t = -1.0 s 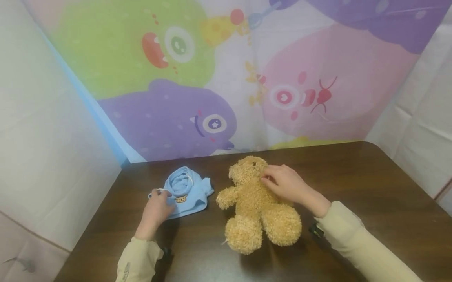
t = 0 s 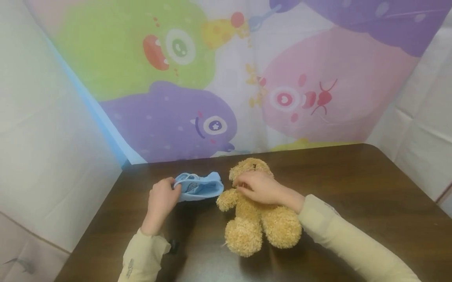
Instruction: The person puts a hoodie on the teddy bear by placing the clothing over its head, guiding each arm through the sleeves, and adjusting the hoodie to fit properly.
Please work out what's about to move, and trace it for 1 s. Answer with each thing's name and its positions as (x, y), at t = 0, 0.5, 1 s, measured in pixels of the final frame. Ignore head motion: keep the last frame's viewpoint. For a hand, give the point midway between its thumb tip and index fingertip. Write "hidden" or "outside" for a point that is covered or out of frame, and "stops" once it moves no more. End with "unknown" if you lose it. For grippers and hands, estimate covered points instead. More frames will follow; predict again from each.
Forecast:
light blue toy hoodie: (197, 187) (202, 179) (214, 170)
left hand: (178, 184) (186, 165) (196, 157)
right hand: (233, 184) (224, 186) (230, 169)

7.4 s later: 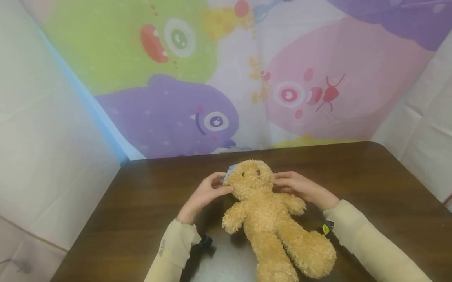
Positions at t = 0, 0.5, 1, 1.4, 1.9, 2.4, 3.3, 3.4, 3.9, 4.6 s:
light blue toy hoodie: (230, 172) (228, 177) (267, 169) (252, 163) (248, 164) (247, 164) (248, 174) (247, 175) (248, 180) (248, 175)
left hand: (229, 180) (226, 187) (226, 188) (231, 176) (233, 177) (234, 180) (234, 190) (234, 193) (234, 201) (231, 191)
right hand: (267, 176) (262, 175) (260, 180) (260, 174) (255, 173) (256, 174) (262, 187) (262, 189) (266, 192) (265, 186)

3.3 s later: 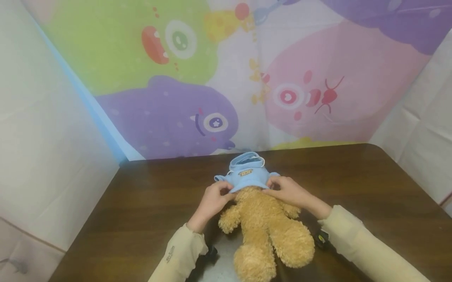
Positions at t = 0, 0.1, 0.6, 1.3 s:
left hand: (233, 191) (233, 194) (233, 202) (231, 192)

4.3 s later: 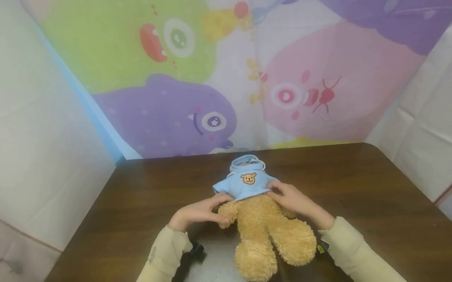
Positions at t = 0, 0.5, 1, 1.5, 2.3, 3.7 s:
left hand: (230, 208) (235, 212) (233, 205) (227, 206) (239, 180) unknown
right hand: (262, 190) (266, 198) (265, 200) (266, 191) (264, 179) unknown

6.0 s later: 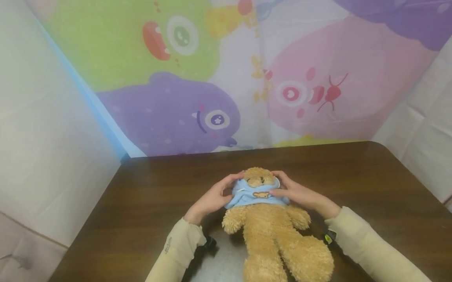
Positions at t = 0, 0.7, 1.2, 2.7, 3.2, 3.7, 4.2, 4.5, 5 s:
light blue toy hoodie: (257, 195) (254, 194) (255, 196) (252, 200) (243, 194) (247, 198) stops
tan teddy bear: (267, 221) (267, 222) (265, 222) (246, 226) (242, 220) (244, 223) stops
left hand: (237, 184) (233, 183) (233, 188) (237, 179) (230, 175) stops
right hand: (266, 179) (262, 183) (262, 182) (261, 190) (253, 185) (254, 186) (252, 185) (251, 192) (254, 189)

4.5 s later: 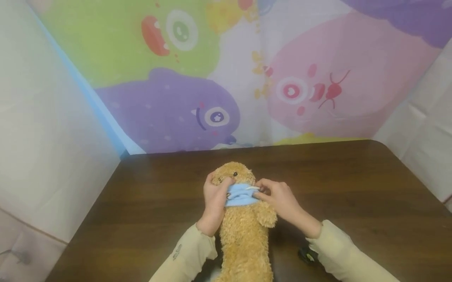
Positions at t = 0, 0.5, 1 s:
light blue toy hoodie: (242, 195) (245, 195) (250, 199)
right hand: (250, 190) (254, 188) (257, 176)

